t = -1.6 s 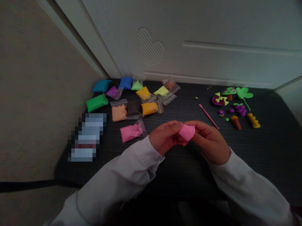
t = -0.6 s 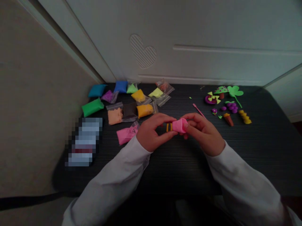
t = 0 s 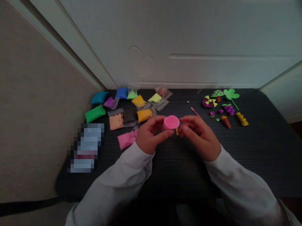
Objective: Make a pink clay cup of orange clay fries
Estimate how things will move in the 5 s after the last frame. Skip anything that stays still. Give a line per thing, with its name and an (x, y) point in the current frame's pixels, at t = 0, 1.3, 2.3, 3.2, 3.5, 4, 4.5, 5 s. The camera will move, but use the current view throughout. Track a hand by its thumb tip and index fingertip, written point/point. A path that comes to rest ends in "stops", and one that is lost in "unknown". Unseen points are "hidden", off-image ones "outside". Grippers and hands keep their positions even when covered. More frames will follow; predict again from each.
left hand: (172, 133)/(168, 120) (173, 133)/(169, 124) (174, 137)/(176, 125) (173, 132)/(174, 126) (172, 131)/(174, 126) (171, 130)/(173, 127) (170, 127)/(171, 126) (173, 133)/(170, 122)
right hand: (183, 129)/(180, 121) (181, 132)/(181, 125) (179, 136)/(177, 125) (180, 132)/(178, 127) (180, 132)/(179, 128) (179, 135)/(178, 129) (178, 135)/(177, 129) (179, 134)/(179, 122)

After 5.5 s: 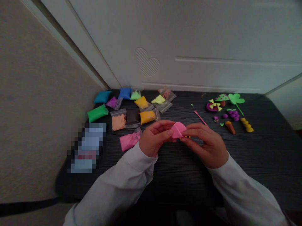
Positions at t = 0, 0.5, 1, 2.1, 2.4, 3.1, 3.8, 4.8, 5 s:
pink clay cup: (178, 130) (179, 128) (179, 130) (181, 137) stops
left hand: (175, 132)/(175, 123) (175, 131)/(174, 124) (176, 132)/(176, 124) (178, 137)/(177, 130) stops
right hand: (185, 139)/(180, 135) (184, 137)/(182, 132) (182, 139)/(181, 132) (178, 144)/(178, 130) (179, 145)/(178, 130) (178, 143)/(176, 130) (180, 143)/(176, 132) stops

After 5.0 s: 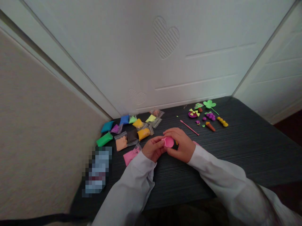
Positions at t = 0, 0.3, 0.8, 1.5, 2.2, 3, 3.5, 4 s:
pink clay cup: (168, 143) (169, 143) (168, 144) (162, 137) (164, 138) stops
left hand: (165, 142)/(166, 138) (165, 143)/(166, 139) (165, 143)/(167, 139) (160, 140)/(159, 134) (161, 141)/(160, 135) stops
right hand: (168, 148)/(163, 139) (168, 148)/(164, 140) (168, 148)/(163, 140) (171, 142)/(165, 137) (168, 145)/(165, 142) stops

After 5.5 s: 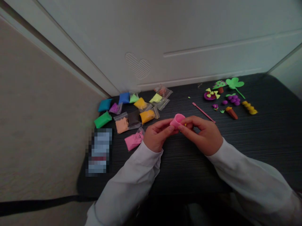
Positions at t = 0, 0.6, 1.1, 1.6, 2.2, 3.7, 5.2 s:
pink clay cup: (178, 122) (173, 118) (178, 113) (176, 112) (176, 125) (185, 150) (186, 149)
left hand: (175, 127)/(175, 119) (172, 124)/(168, 118) (165, 120)/(164, 115) (163, 119)/(162, 116) (173, 127)/(172, 117) (184, 150)/(181, 151) (188, 149)/(186, 146)
right hand: (179, 128)/(178, 126) (184, 121)/(183, 110) (180, 110)/(179, 110) (178, 110)/(178, 109) (179, 122)/(176, 121) (187, 159)/(184, 152) (190, 157)/(184, 152)

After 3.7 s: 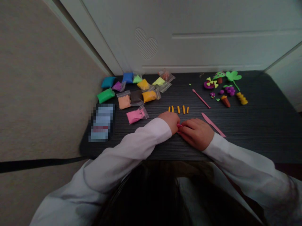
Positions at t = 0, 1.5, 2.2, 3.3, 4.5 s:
left hand: (179, 127)/(176, 129) (182, 125)/(181, 124) (176, 124)/(176, 120) (176, 133)/(175, 128) (176, 132)/(176, 130)

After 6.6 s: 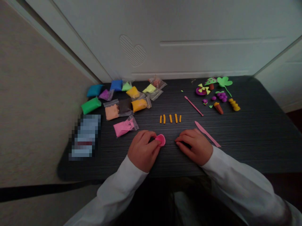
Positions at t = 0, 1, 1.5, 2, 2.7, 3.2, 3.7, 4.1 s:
left hand: (160, 144)/(162, 143) (162, 145)/(163, 142) (162, 146)/(164, 142) (161, 146)/(164, 143) (162, 145)/(164, 143) (162, 146)/(163, 143) (164, 149)/(162, 134) (163, 147)/(160, 128)
right hand: (179, 144)/(176, 143) (179, 144)/(176, 143) (179, 144)/(175, 142) (179, 143)/(176, 142) (179, 144)/(175, 142) (179, 144)/(175, 142) (179, 143)/(175, 141) (169, 147)/(167, 141)

